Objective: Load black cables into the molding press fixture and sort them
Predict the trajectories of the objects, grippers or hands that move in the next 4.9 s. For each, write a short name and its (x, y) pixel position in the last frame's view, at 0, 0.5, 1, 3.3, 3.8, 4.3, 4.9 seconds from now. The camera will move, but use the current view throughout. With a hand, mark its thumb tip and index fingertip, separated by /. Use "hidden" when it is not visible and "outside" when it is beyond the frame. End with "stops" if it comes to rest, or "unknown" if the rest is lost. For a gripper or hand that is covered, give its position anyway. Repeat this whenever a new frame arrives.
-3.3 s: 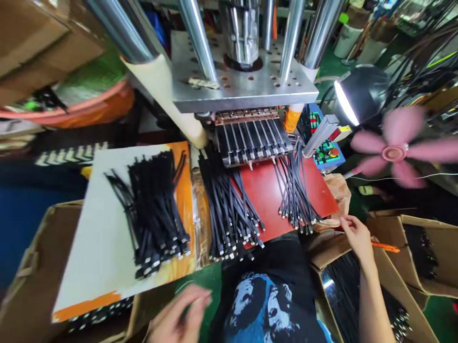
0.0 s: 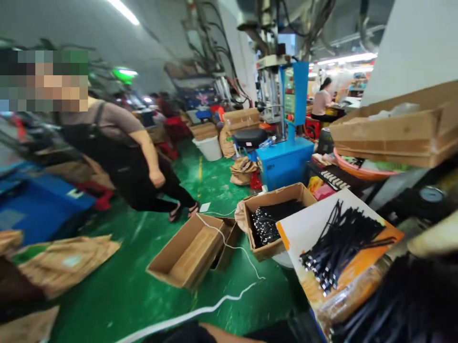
bundle of black cables: (340, 244) (340, 244) (340, 244) (340, 244) (342, 233) (340, 227) (335, 234)

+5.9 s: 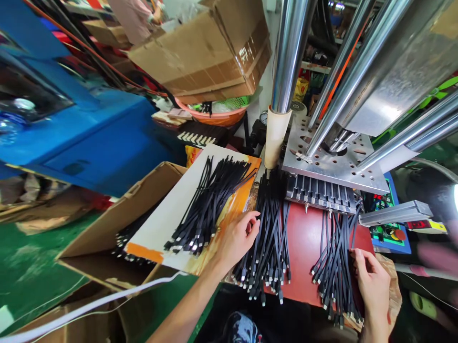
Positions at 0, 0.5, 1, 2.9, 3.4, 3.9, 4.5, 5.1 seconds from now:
left hand: (258, 222)/(261, 217) (256, 220)/(259, 213) (258, 221)/(260, 216) (248, 301)/(244, 305) (249, 280)/(243, 294) (251, 280)/(246, 295) (260, 310)/(258, 321) (267, 240)/(266, 249)
right hand: (356, 253)/(352, 254) (356, 252)/(352, 254) (357, 231)/(355, 228) (345, 314)/(336, 324) unknown

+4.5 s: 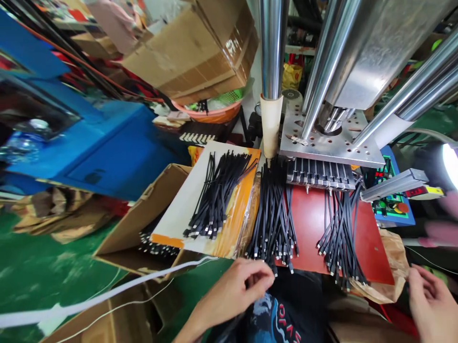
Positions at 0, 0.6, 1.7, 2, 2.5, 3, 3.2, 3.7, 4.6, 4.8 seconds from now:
left hand: (272, 276)/(271, 285) (272, 220)/(273, 228) (268, 217)/(266, 223) stops

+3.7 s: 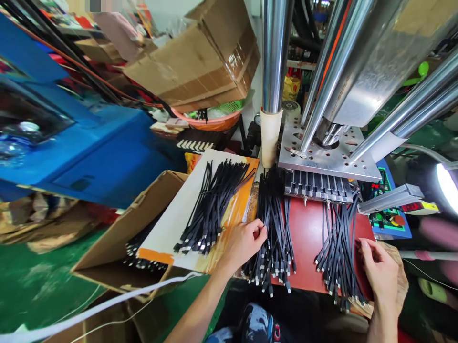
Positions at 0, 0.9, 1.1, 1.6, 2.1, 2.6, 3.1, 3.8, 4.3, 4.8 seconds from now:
right hand: (362, 243)/(360, 242) (362, 242)/(359, 242) (361, 242)/(359, 242) (362, 242)/(359, 242) (362, 242)/(358, 241) (363, 247)/(358, 242) (281, 250)/(275, 244) (290, 254)/(283, 243) (325, 197)/(323, 188) (324, 151)/(320, 151)

